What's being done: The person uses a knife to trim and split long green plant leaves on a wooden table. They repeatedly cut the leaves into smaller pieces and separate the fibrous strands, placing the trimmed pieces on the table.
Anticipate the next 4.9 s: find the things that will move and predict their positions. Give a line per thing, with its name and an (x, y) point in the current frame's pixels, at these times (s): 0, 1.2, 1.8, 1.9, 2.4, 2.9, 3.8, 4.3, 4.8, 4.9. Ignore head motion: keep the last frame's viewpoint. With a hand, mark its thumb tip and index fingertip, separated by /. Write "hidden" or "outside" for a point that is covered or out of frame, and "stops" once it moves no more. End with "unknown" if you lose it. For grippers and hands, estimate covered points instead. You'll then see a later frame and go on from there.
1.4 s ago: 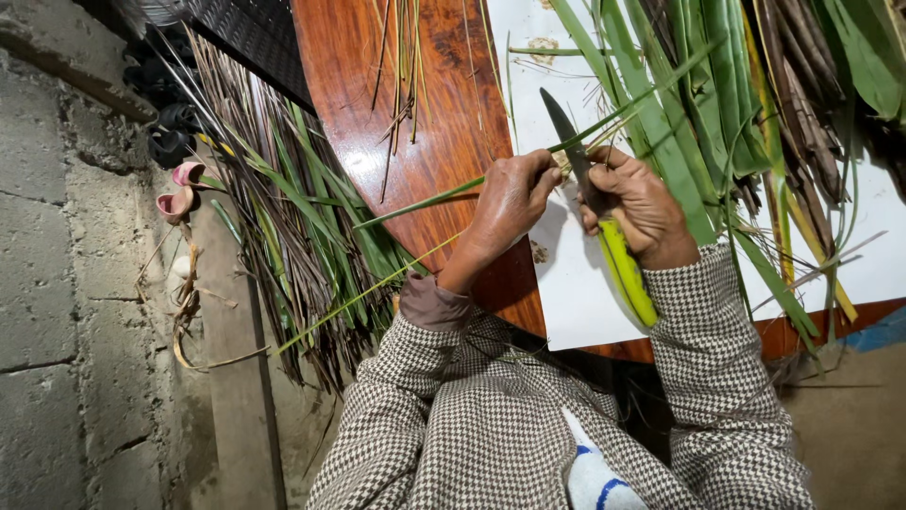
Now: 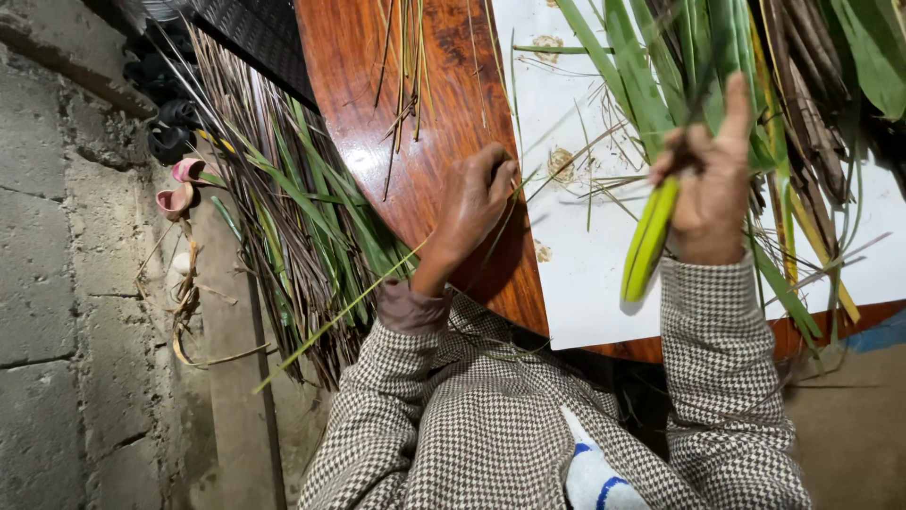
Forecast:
knife with yellow-green handle: (671, 177) (633, 203) (703, 167) (684, 180) (604, 218) (630, 203) (673, 178) (671, 177) (657, 185) (658, 187)
thin leaf midrib: (446, 227) (502, 207) (447, 208) (444, 220) (478, 217) (467, 229) (370, 241) (470, 129) (525, 170) (525, 183)
left hand: (511, 162)/(505, 181) (548, 190)/(548, 190) (472, 204)/(468, 221) (485, 201)/(488, 211) (528, 192)/(525, 206) (505, 203)/(504, 218) (431, 203)/(438, 204) (533, 154)/(537, 156) (543, 105)/(566, 85) (546, 140)/(557, 109)
right hand: (705, 115)/(742, 73) (624, 162)/(624, 145) (714, 117)/(707, 97) (689, 121)/(668, 133) (596, 179)/(587, 160) (628, 160)/(620, 145) (675, 140)/(669, 124) (678, 142)/(671, 129) (662, 146)/(661, 133) (660, 147)/(655, 132)

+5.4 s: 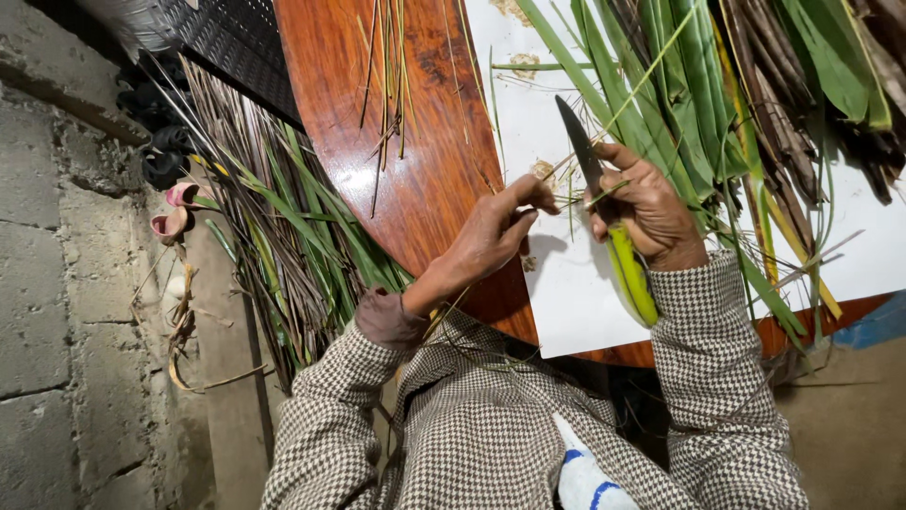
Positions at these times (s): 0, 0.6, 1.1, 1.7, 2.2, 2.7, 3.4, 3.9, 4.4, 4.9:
knife with yellow-green handle: (607, 213) (634, 191) (635, 185) (600, 203) (600, 209) (602, 212) (656, 187) (577, 232) (612, 211) (685, 178)
thin leaf midrib: (580, 156) (622, 133) (594, 143) (535, 191) (516, 213) (485, 240) (420, 280) (457, 256) (455, 264) (398, 291)
left hand: (538, 214)/(556, 200) (458, 270)/(472, 252) (377, 244)/(384, 248) (565, 187)/(570, 167) (570, 182)/(569, 184) (549, 200)/(546, 196) (479, 251)/(477, 248) (526, 203)/(522, 203) (523, 218)/(521, 220) (463, 240)/(458, 255)
right hand: (599, 181)/(591, 149) (637, 157)/(637, 124) (644, 152)/(646, 125) (601, 162)/(606, 136) (598, 178)/(596, 148) (595, 183)/(585, 160) (651, 148)/(660, 131) (567, 203)/(557, 173) (604, 177)/(599, 164) (691, 124)/(680, 110)

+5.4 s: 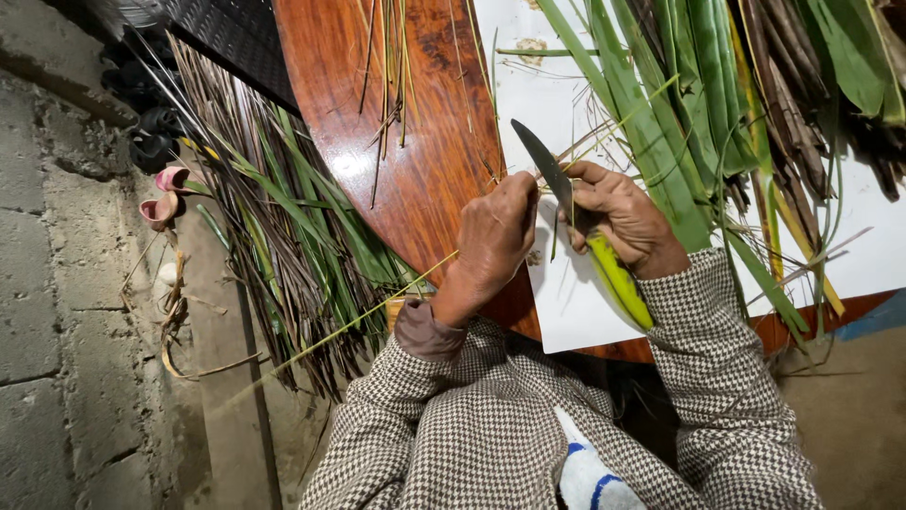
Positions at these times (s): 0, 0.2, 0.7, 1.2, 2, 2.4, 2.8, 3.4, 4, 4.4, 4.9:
knife with yellow-green handle: (585, 227) (594, 221) (618, 214) (678, 175) (645, 188) (642, 190) (642, 196) (650, 185) (657, 181) (644, 184) (624, 193)
thin leaf midrib: (453, 255) (455, 252) (433, 270) (392, 288) (354, 112) (409, 45) (423, 16) (436, 49) stops
long green palm leaf: hidden hidden hidden hidden hidden hidden hidden (655, 37) (665, 21) (612, 26) (552, 56)
left hand: (536, 198)/(534, 196) (533, 205)/(532, 202) (511, 220)/(516, 219) (459, 247)/(456, 253) (420, 105)/(415, 119) (400, 6)/(407, 29) outside (674, 72)/(652, 80) (669, 53)/(674, 55) (592, 94)/(607, 81) (551, 137)/(535, 111)
right hand: (574, 197)/(563, 172) (582, 189)/(571, 166) (605, 170)/(597, 153) (682, 129)/(676, 107) (650, 153)/(641, 136) (646, 155)/(639, 143) (645, 158)/(641, 145) (669, 152)/(674, 143) (678, 147)/(679, 138) (657, 151)/(660, 141) (634, 154)/(628, 140)

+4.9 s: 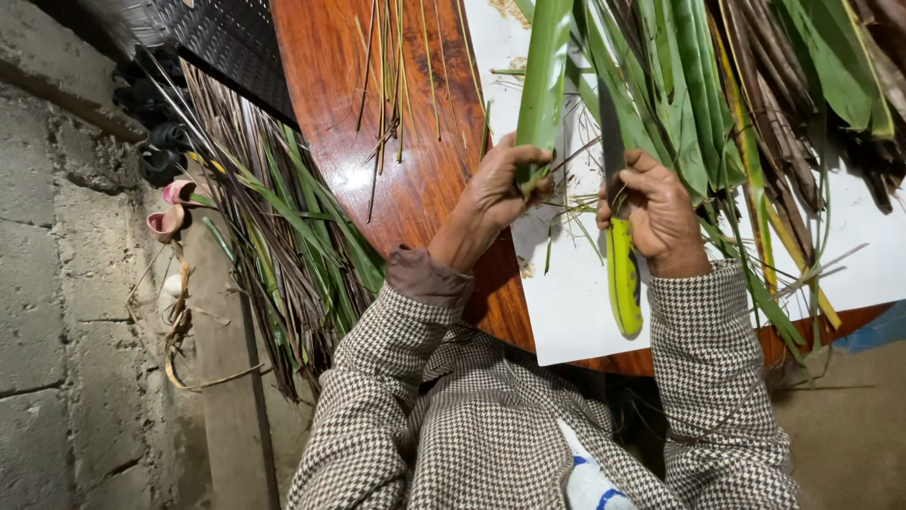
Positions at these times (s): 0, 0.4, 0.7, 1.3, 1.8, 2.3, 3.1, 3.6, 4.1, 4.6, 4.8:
knife with yellow-green handle: (617, 210) (609, 220) (605, 226) (601, 246) (601, 251) (602, 248) (602, 247) (605, 233) (625, 223) (620, 223) (615, 230)
long green palm leaf: (545, 78) (570, 63) (625, 64) (648, 60) (641, 68) (643, 65) (625, 67) (648, 84) (620, 111) (604, 127) (580, 143)
left hand: (545, 155)/(530, 130) (529, 139)/(530, 122) (534, 150)/(529, 146) (532, 145)/(527, 140) (529, 150)/(522, 147) (528, 150)/(520, 146) (534, 158)/(532, 153) (555, 173)/(552, 171) (463, 240)/(463, 233) (460, 227)/(456, 192) (543, 185)/(547, 162)
right hand: (627, 172)/(621, 158) (612, 182)/(606, 160) (604, 184)/(599, 161) (594, 207)/(580, 158) (592, 210)/(576, 161) (590, 206)/(576, 154) (594, 206)/(582, 157) (597, 193)/(593, 146) (621, 180)/(618, 134) (625, 179)/(623, 134) (618, 186)/(617, 139)

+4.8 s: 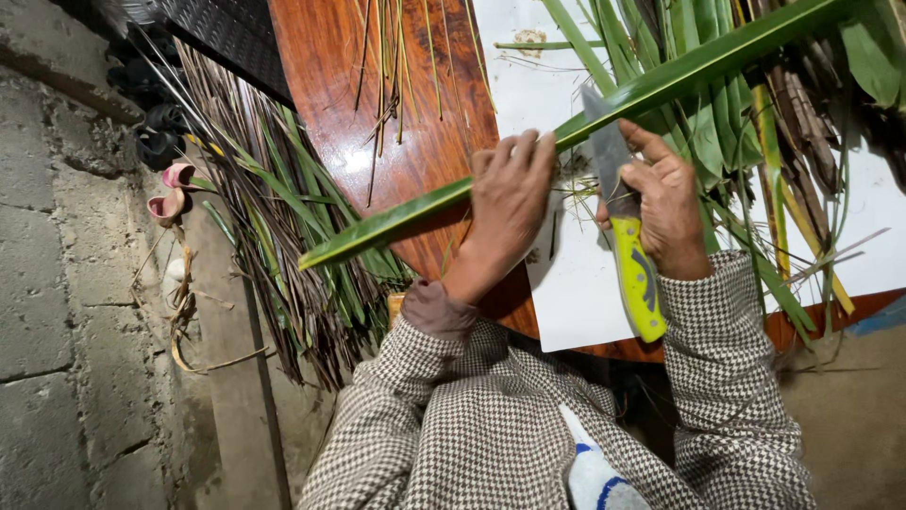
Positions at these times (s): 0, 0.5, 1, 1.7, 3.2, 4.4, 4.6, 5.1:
knife with yellow-green handle: (623, 214) (640, 210) (651, 198) (656, 200) (668, 190) stops
long green palm leaf: (587, 123) (560, 158) (543, 151) (501, 196) (575, 155) (708, 106) (709, 106) (602, 75)
left hand: (548, 168)/(553, 143) (519, 188)/(521, 188) (498, 183)/(494, 168) (546, 180)/(544, 172) (540, 191)/(536, 170) (516, 177)/(504, 184) (524, 189)/(507, 197) (527, 157)/(520, 146)
right hand: (627, 168)/(627, 119) (637, 164)/(633, 115) (658, 151)/(662, 116) (660, 146)/(657, 137) (680, 141)/(677, 94) (671, 144)/(647, 111) (676, 146)/(660, 103) (693, 143)/(654, 123)

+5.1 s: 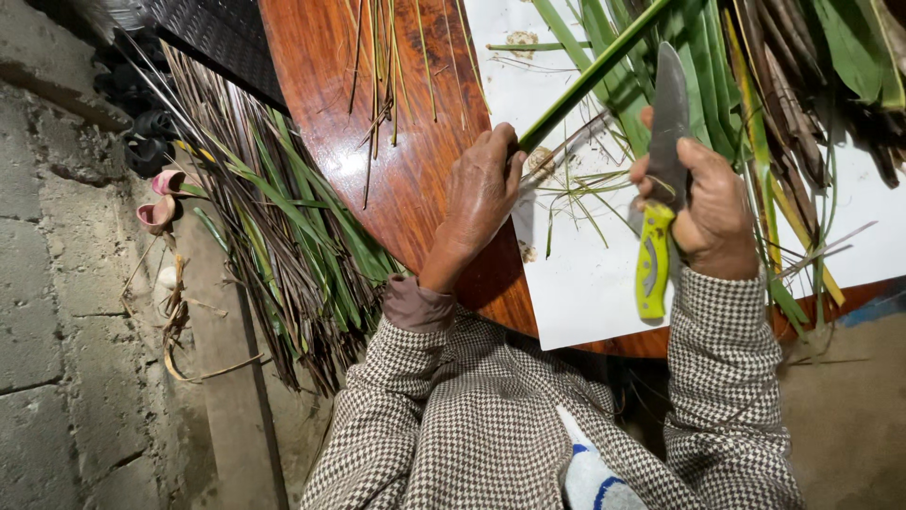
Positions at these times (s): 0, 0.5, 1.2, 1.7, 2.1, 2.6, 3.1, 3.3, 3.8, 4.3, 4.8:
knife with yellow-green handle: (661, 187) (653, 175) (640, 186) (647, 175) (666, 172) (662, 183) (658, 181) (663, 168) (670, 152) (669, 160) (647, 173)
long green palm leaf: (595, 74) (614, 68) (656, 85) (632, 89) (644, 92) (620, 99) (613, 98) (617, 92) (617, 63) (629, 73) (633, 74)
left hand: (522, 156)/(515, 145) (526, 171)/(527, 153) (556, 177)/(557, 169) (542, 202)/(529, 198) (561, 187)/(552, 193) (548, 113)/(558, 124) (601, 92)/(634, 117) (605, 82)/(628, 86) (604, 43)/(632, 69) (629, 82)/(640, 93) (627, 78)/(629, 102)
right hand: (686, 139)/(647, 121) (631, 174)/(653, 110) (603, 180)/(626, 122) (601, 180)/(614, 123) (616, 153)/(635, 115) (601, 158)/(611, 134) (597, 155)/(618, 146) (618, 133)/(629, 137) (611, 114)/(638, 132) (614, 123)/(649, 143) (592, 140)/(621, 162)

